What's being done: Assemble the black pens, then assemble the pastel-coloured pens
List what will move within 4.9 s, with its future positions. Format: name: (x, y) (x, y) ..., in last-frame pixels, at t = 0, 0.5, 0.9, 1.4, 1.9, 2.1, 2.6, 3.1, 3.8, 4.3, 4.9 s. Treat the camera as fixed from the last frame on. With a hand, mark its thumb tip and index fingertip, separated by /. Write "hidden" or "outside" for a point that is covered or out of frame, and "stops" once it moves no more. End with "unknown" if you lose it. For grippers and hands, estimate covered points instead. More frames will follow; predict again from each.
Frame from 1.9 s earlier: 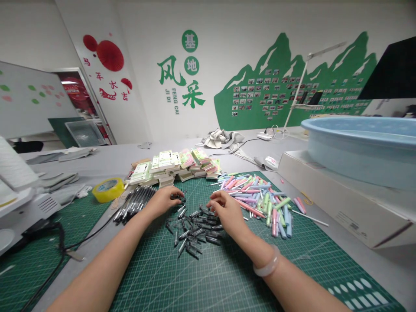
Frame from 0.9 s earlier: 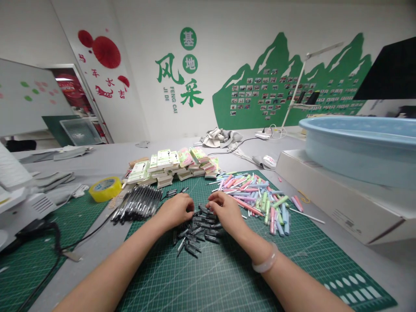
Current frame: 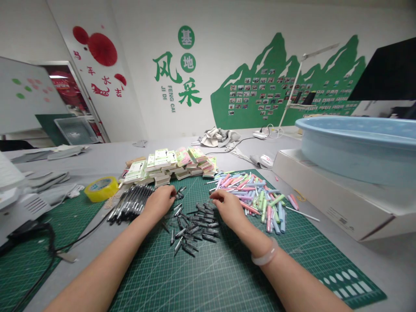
left hand: (174, 197)/(175, 196) (196, 209)/(200, 207) (193, 206)/(198, 203) (191, 211)/(196, 208) (189, 210)/(193, 208) (188, 206)/(193, 205) (189, 207)/(191, 205) (186, 210)/(189, 208) (180, 196)/(183, 196) (163, 204)/(165, 204) (158, 204)/(158, 204)
right hand: (215, 201)/(210, 198) (214, 208)/(208, 207) (217, 206)/(210, 201) (215, 208)/(207, 207) (214, 206)/(208, 206) (214, 205)/(208, 204) (213, 205)/(208, 204) (213, 204)/(208, 203) (204, 204)/(201, 200) (207, 203)/(204, 199) (207, 203)/(205, 199)

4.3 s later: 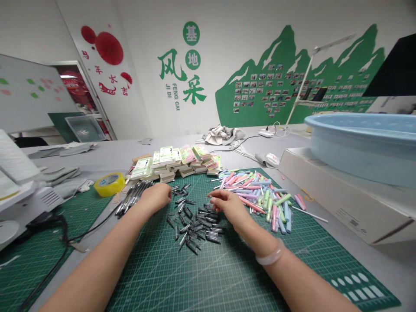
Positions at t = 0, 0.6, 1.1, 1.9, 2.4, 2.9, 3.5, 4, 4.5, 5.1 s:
small black pen tip: hidden (166, 194) (196, 192) (202, 193) (205, 195) (206, 195) (207, 195) stops
left hand: (168, 200)/(170, 201) (163, 200)/(163, 200) (196, 193)/(196, 192) (203, 195)/(202, 191) (203, 192)/(202, 191) (204, 194)/(203, 192) (206, 195)/(206, 191) (207, 194)/(210, 190) (209, 197)/(211, 193) (211, 203)/(213, 193)

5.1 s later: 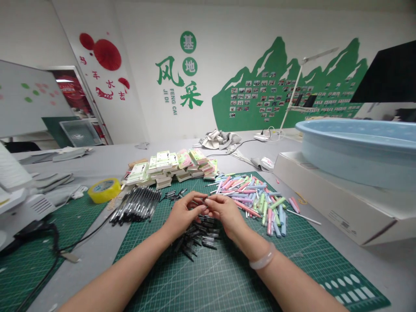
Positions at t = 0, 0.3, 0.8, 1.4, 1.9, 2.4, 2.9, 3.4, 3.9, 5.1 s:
small black pen tip: (205, 201) (180, 186) (183, 192) hidden hidden hidden hidden hidden hidden hidden
small black pen tip: hidden hidden hidden hidden hidden hidden (170, 197) (172, 192) (198, 197) (204, 201)
left hand: (206, 207)/(208, 198) (181, 191)/(184, 186) (181, 196)/(184, 194) (181, 206)/(185, 205) (171, 203)/(174, 202) (167, 196)/(170, 196) (169, 198)/(167, 201) (171, 193)/(172, 192) (196, 201)/(204, 194) (202, 207)/(207, 196)
right hand: (205, 200)/(205, 202) (215, 195)/(213, 192) (217, 207)/(209, 201) (217, 205)/(211, 203) (215, 208)/(209, 207) (215, 209)/(209, 208) (214, 210)/(209, 209) (214, 207)/(210, 205) (202, 209)/(203, 205) (203, 207)/(206, 203)

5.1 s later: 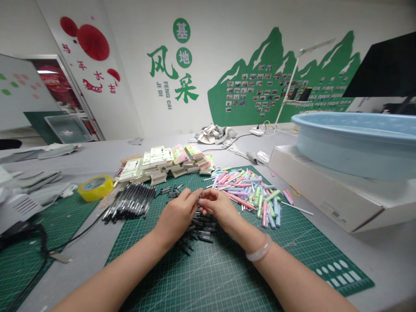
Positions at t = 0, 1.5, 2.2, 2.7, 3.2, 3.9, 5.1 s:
small black pen tip: (200, 196) (200, 202) (178, 185) (173, 188) hidden hidden hidden
small black pen tip: hidden hidden hidden hidden hidden (174, 185) (188, 191)
left hand: (197, 202)/(203, 191) (199, 203)/(205, 202) (178, 187)/(180, 185) (171, 190)/(176, 188) (172, 190)/(177, 190) (174, 187)/(176, 187) (188, 191)/(188, 189)
right hand: (198, 202)/(202, 198) (200, 203)/(205, 203) (197, 205)/(201, 197) (202, 202)/(201, 201) (205, 199)/(203, 199) (208, 198)/(205, 197) (212, 206)/(204, 204)

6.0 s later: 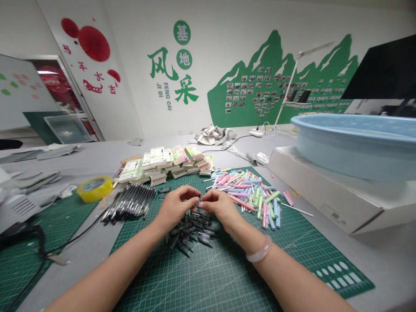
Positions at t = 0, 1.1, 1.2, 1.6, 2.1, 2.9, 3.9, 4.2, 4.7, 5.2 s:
small black pen tip: (199, 200) (201, 203) (197, 198) (169, 193) hidden hidden hidden hidden hidden hidden
left hand: (199, 199)/(200, 196) (201, 204)/(202, 202) (196, 197)/(196, 195) (168, 193)/(171, 192) (168, 197)/(176, 192) (162, 226)/(169, 224) (170, 197)/(172, 197) (171, 226)/(177, 227) (176, 229)/(189, 229) (179, 220)/(188, 222)
right hand: (199, 204)/(203, 202) (197, 208)/(202, 205) (197, 208)/(201, 201) (209, 200)/(207, 200) (203, 213)/(201, 208) (207, 201)/(206, 208) (202, 199)/(201, 195) stops

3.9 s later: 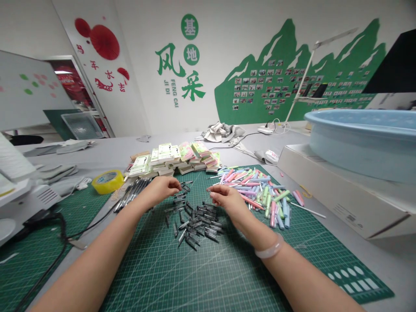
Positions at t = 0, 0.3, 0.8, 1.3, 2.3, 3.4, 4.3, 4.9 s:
small black pen tip: hidden hidden hidden hidden (197, 205) (200, 197) (203, 195) (205, 196)
left hand: (178, 191)/(180, 192) (179, 220)/(185, 221) (184, 222)/(197, 223) (187, 214)/(196, 217) (192, 206)/(197, 208) (202, 195)/(201, 190) (205, 195)/(206, 189) (205, 197)/(206, 192)
right hand: (210, 194)/(208, 191) (212, 194)/(211, 191) (213, 193)/(212, 191) (213, 193)/(212, 191) (210, 194)/(210, 191) (206, 199)/(205, 196) stops

